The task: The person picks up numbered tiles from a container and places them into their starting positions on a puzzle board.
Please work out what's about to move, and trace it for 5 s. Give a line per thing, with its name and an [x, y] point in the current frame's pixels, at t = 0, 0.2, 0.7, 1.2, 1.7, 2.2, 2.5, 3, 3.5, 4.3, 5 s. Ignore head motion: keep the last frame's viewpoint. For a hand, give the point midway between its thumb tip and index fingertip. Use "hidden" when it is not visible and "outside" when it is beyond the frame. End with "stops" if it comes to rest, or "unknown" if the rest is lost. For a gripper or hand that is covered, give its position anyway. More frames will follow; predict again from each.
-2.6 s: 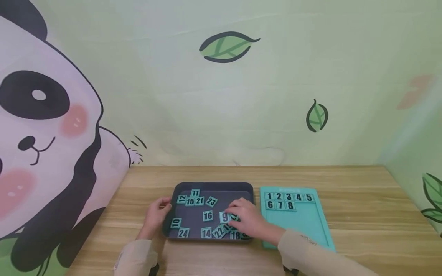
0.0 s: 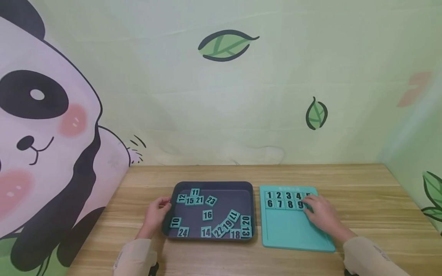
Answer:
teal number 10 tile: [175, 222] [175, 222] [175, 222] [175, 222] [175, 222] [175, 222] [175, 222] [175, 222] [178, 219] [190, 222] [192, 224]
right hand: [293, 200] [293, 200] [276, 196] [252, 201] [234, 201] [216, 204] [198, 209] [176, 216] [177, 217] [190, 214] [192, 215]

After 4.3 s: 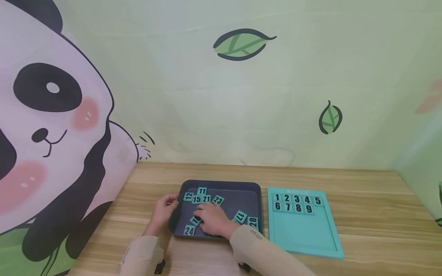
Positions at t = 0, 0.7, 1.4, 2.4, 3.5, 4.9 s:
teal number 10 tile: [195, 221] [198, 223] [219, 223] [269, 216] [316, 206] [319, 210]
right hand: [196, 212] [198, 214] [218, 215] [264, 210] [307, 200] [302, 199]

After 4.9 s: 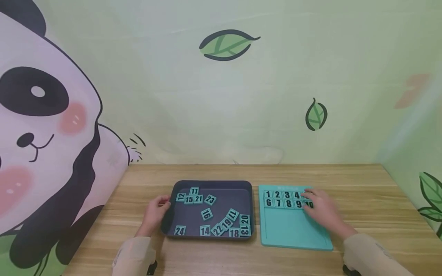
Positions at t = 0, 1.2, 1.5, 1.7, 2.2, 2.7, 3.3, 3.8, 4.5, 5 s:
teal number 11 tile: [194, 191] [194, 191] [194, 191] [194, 191] [194, 191] [197, 193] [212, 200] [213, 202] [215, 208] [222, 207]
right hand: [292, 196] [223, 195] [206, 194] [198, 195] [192, 200] [195, 201] [209, 203] [208, 200] [212, 203] [219, 201]

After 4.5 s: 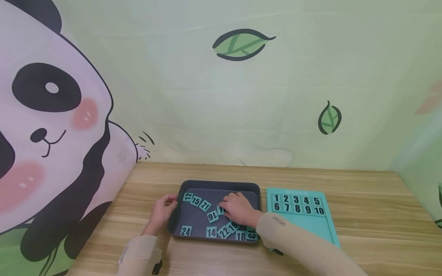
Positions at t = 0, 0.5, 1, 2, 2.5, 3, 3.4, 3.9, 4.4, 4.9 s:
teal number 11 tile: [222, 209] [229, 208] [254, 206] [279, 216] stops
right hand: [219, 204] [227, 202] [249, 200] [272, 210] [271, 211] [267, 208] [260, 205] [249, 205] [236, 203] [229, 203]

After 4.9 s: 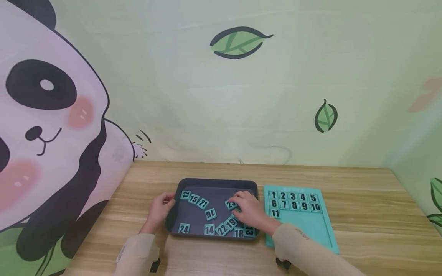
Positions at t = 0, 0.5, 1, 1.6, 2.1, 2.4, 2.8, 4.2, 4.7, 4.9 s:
teal number 12 tile: [185, 195] [185, 195] [185, 195] [185, 195] [185, 195] [186, 195] [186, 200] [194, 222] [197, 221] [199, 221]
right hand: [227, 201] [225, 208] [227, 204] [208, 193] [184, 198] [178, 200] [179, 206] [195, 214] [198, 213] [200, 212]

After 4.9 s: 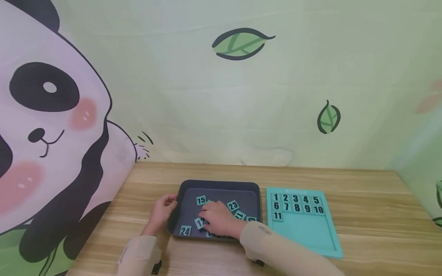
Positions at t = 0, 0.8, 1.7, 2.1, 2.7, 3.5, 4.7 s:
teal number 12 tile: [200, 223] [244, 215] [288, 214] [291, 217] [289, 216] hidden [289, 216]
right hand: [201, 215] [240, 210] [279, 207] [281, 210] [278, 210] [255, 205] [244, 214]

